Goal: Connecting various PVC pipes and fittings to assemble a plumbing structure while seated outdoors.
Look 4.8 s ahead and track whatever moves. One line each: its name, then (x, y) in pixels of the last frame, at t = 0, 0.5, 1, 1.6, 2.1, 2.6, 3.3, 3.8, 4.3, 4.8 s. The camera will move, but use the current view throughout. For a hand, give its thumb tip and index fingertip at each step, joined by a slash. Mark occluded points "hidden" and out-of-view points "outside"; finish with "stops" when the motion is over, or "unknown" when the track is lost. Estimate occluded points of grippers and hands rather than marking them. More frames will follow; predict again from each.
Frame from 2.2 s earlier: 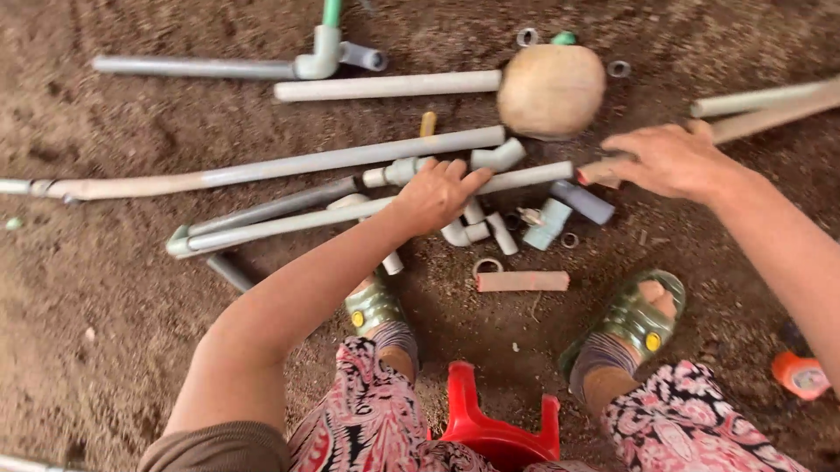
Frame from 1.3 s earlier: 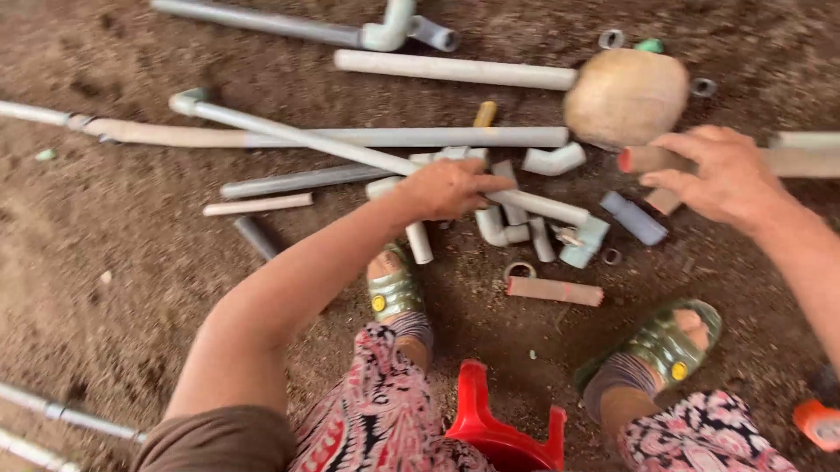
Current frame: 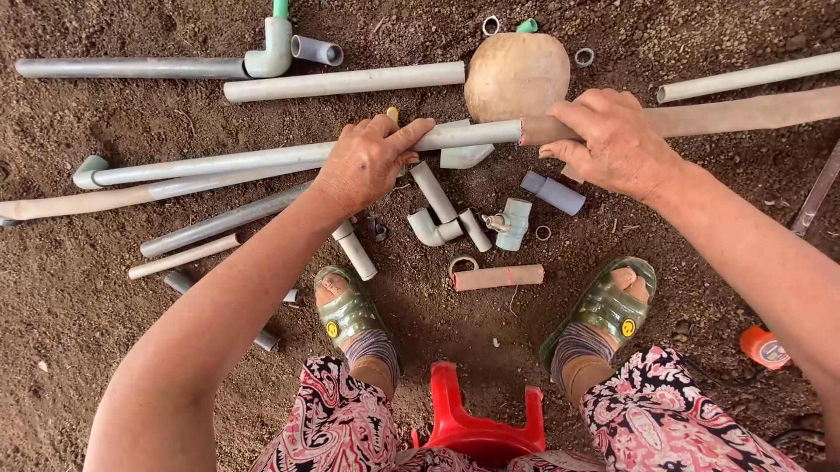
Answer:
long grey PVC pipe with elbow end: (302, 153) (301, 158) (302, 158) (302, 155) (298, 159) (277, 153) (325, 84) (323, 73) (297, 69) (289, 71)
long tan flat hose: (696, 121) (696, 131) (700, 124) (698, 118) (701, 135) (703, 125) (598, 62) (580, 58) (672, 61) (690, 59)
long grey PVC pipe joined to a tan hose: (262, 170) (262, 170) (262, 170) (262, 170) (262, 170) (262, 170) (262, 170) (262, 170) (262, 167) (300, 163)
left hand: (417, 156)/(429, 121) (416, 161)/(431, 127) (418, 161)/(433, 125) (413, 154)/(434, 114) (438, 162)/(442, 134) (464, 152)/(459, 125) (402, 113)/(404, 59) (381, 167)/(371, 134) (385, 172)/(363, 132) (381, 164)/(365, 149)
right hand: (545, 150)/(549, 121) (545, 159)/(546, 133) (541, 151)/(546, 118) (540, 148)/(553, 111) (552, 151)/(564, 137) (560, 143)/(569, 137) (589, 83)/(593, 52) (560, 111)/(554, 47) (548, 127)/(545, 41) (553, 125)/(543, 30)

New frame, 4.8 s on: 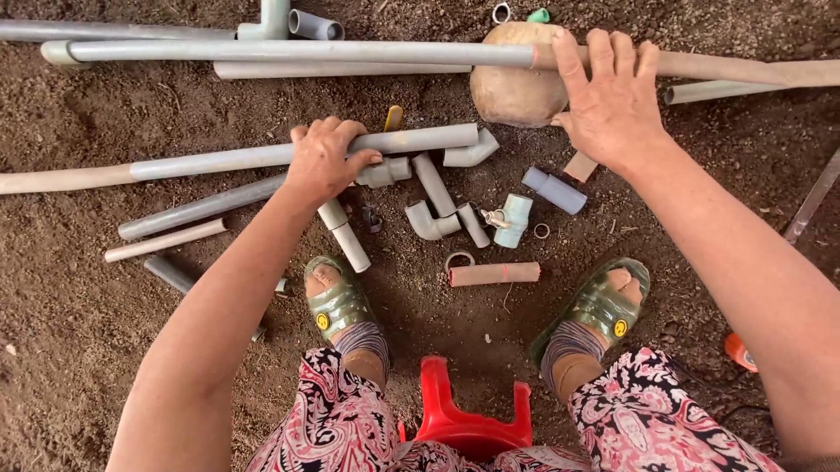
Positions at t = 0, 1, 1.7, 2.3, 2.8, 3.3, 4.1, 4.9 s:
long grey PVC pipe with elbow end: (289, 51) (309, 55) stops
long grey PVC pipe joined to a tan hose: (304, 152) (315, 144) stops
light blue valve: (512, 220) (512, 220) (528, 210) (517, 164) stops
short tan hose piece with red lining: (495, 274) (495, 274) (495, 274) (497, 280) (493, 308) stops
black rubber strip: (371, 218) (371, 218) (371, 218) (371, 218) (378, 222) (455, 212) hidden hidden
black rubber strip: hidden hidden (497, 222) (497, 222) (504, 217) (474, 213) hidden hidden
left hand: (380, 155)/(364, 138) (350, 160)/(353, 139) (353, 160)/(355, 139) (354, 157)/(357, 139) (390, 230)/(374, 206) (456, 222)/(440, 206) unknown
right hand: (559, 125)/(557, 26) (546, 146)/(554, 121) (537, 213)/(526, 204) (497, 280)/(500, 275) (505, 232)/(496, 227) (466, 235)/(459, 204) (610, 72)/(614, 70) (521, 190)/(518, 155)

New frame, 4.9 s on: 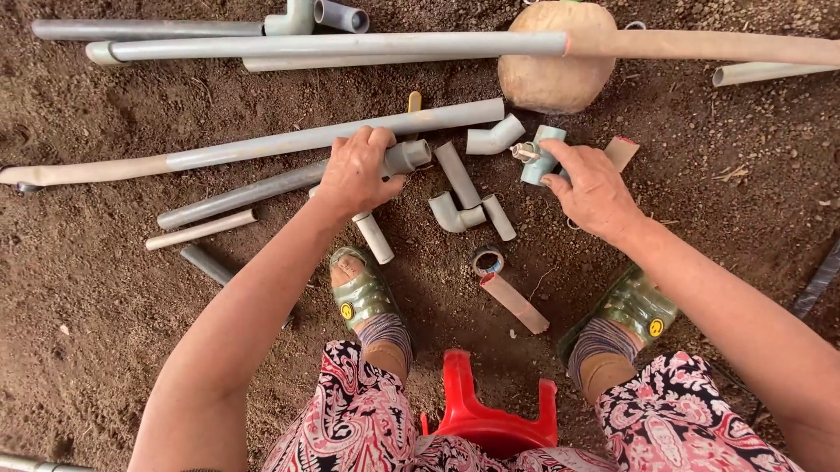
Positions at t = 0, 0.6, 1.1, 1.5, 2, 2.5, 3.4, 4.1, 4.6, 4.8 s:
long grey PVC pipe with elbow end: (328, 46) (328, 46) (328, 46) (328, 46) (328, 46) (328, 46) (307, 118) (326, 114) (302, 117) (305, 141)
long tan flat hose: (722, 46) (722, 46) (722, 46) (722, 46) (722, 46) (722, 46) (677, 7) (687, 43) (771, 56) (749, 60)
grey ball valve with yellow handle: (398, 159) (389, 157) (419, 179) (463, 203) (480, 188) (519, 147) (609, 93) (554, 142) (529, 142) (529, 142)
left hand: (399, 182)/(390, 146) (382, 149)/(399, 143) (425, 161)/(434, 179) (484, 189)/(480, 213) (486, 167)/(488, 203) (512, 142)/(510, 131) (417, 96)/(409, 70) (409, 110)/(409, 83) (383, 117)/(386, 89) (379, 137)/(375, 110)
right hand: (544, 181)/(542, 145) (543, 184)/(540, 146) (520, 190)/(523, 143) (499, 223)/(511, 218) (501, 214)/(521, 223) (519, 184)/(534, 194) (592, 131)/(598, 147) (552, 181)/(570, 189) (751, 66)/(710, 74) (796, 61)/(757, 69)

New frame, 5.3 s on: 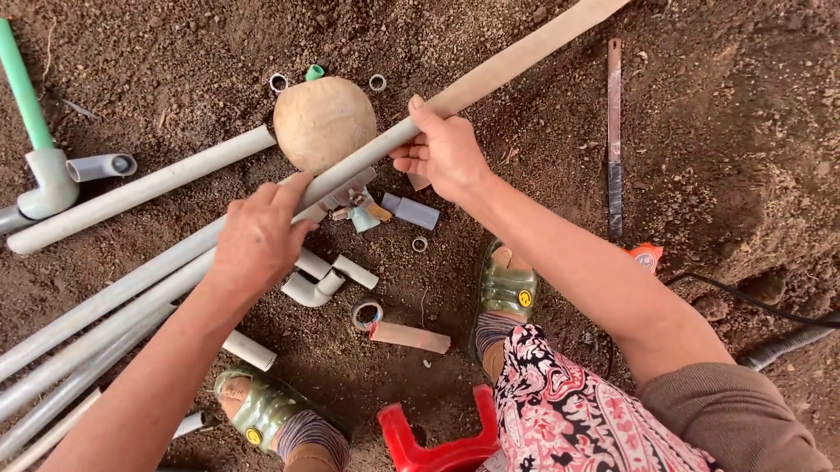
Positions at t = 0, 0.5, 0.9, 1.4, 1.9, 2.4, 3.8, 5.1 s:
long grey PVC pipe with elbow end: (210, 239) (322, 155) (313, 188) (304, 200) (306, 200) (270, 224) (291, 198) (218, 228)
long tan flat hose: (525, 55) (539, 9) hidden hidden hidden hidden (552, 27) (458, 62)
left hand: (308, 221)/(304, 176) (203, 262)/(190, 232) (184, 266)/(190, 260) (69, 355)/(39, 339) (81, 364)/(60, 373) (42, 413)/outside (29, 338)/(45, 344) (141, 305)/(112, 278)
right hand: (408, 105)/(397, 125) outside/(512, 21) (331, 226)/(287, 169) (352, 195)/(357, 179) (343, 168)/(364, 170) (346, 201)/(366, 191) (408, 137)/(414, 121) (381, 262)/(387, 252)

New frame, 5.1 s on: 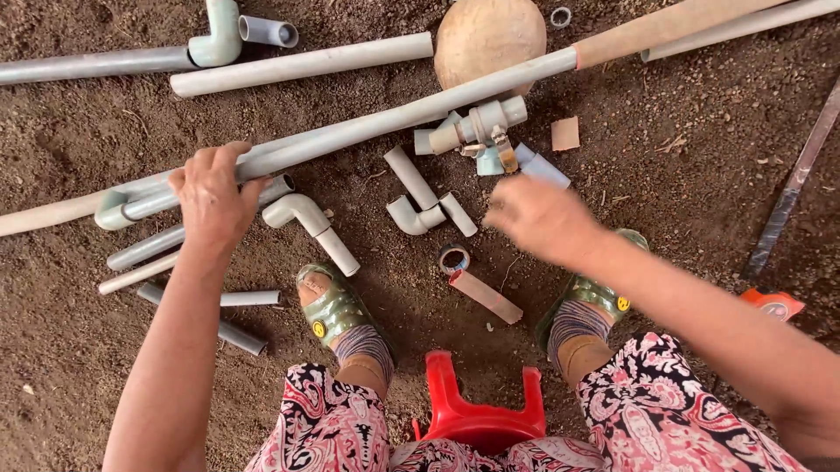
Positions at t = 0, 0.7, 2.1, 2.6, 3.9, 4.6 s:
long grey PVC pipe with elbow end: (341, 134) (332, 148) (430, 98) (396, 117) (554, 57) (555, 59)
long tan flat hose: (676, 22) (668, 25) hidden outside hidden hidden
left hand: (261, 182)/(246, 149) (283, 181)/(273, 162) (299, 170)/(298, 146) (324, 163)/(302, 145) (408, 131)/(397, 116) (396, 144)/(396, 116)
right hand: (495, 219)/(502, 211) (484, 217)/(486, 212) (641, 45)/outside (624, 61)/(645, 22) (562, 72)/(579, 45) (517, 116)/(494, 89)

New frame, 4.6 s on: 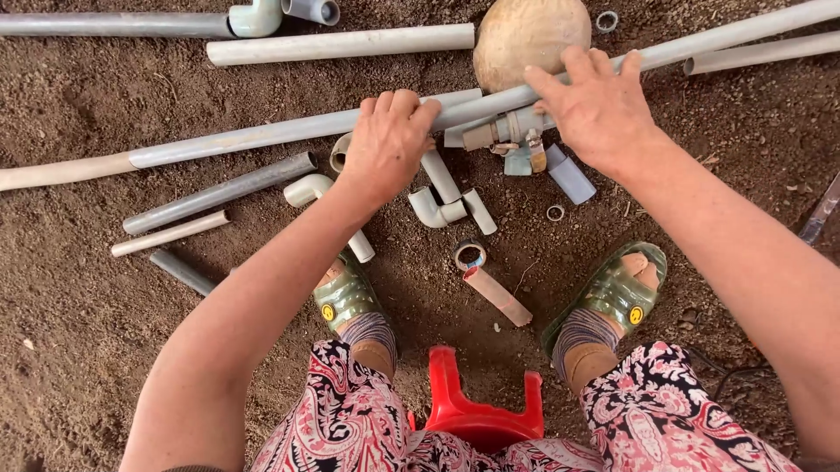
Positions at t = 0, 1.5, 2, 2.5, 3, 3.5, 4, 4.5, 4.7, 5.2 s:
long grey PVC pipe with elbow end: (604, 71) (580, 77) (581, 77) (584, 77) (587, 76) (580, 75) (578, 73) (565, 54) (564, 55) (569, 51)
short grey PVC pipe stub: (479, 212) (333, 171) (334, 175) (334, 179) (332, 171) (320, 149) (319, 148) (306, 112) stops
left hand: (430, 139)/(434, 111) (348, 178)/(319, 158) (355, 179)/(324, 161) (356, 177)/(328, 157) (354, 174)/(328, 153) (349, 159)/(322, 137) (346, 153)/(324, 131) (336, 123)/(312, 100) stops
right hand: (558, 124)/(538, 95) (543, 114)/(537, 96) (542, 111)/(538, 92) (544, 110)/(534, 82) (545, 108)/(533, 79) (546, 102)/(544, 82) (555, 94)/(546, 75) (559, 72)/(543, 43) (560, 79)/(544, 42) (533, 124)/(517, 107)

